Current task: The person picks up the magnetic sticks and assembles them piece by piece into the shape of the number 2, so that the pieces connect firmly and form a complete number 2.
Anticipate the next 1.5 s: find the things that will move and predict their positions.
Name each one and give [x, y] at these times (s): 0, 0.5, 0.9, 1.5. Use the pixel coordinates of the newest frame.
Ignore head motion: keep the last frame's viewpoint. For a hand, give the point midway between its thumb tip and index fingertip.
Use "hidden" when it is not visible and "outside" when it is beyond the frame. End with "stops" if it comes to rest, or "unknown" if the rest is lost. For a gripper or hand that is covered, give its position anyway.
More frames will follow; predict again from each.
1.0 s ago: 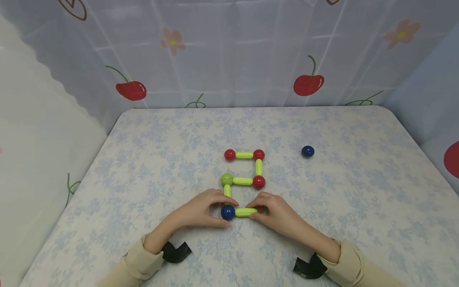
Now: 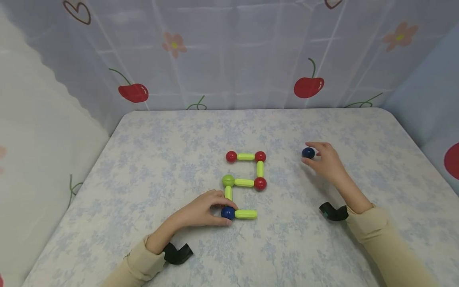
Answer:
blue magnetic ball: [308, 153] [308, 155] [291, 174] [271, 208]
right hand: [306, 151] [305, 154] [291, 174] [270, 209]

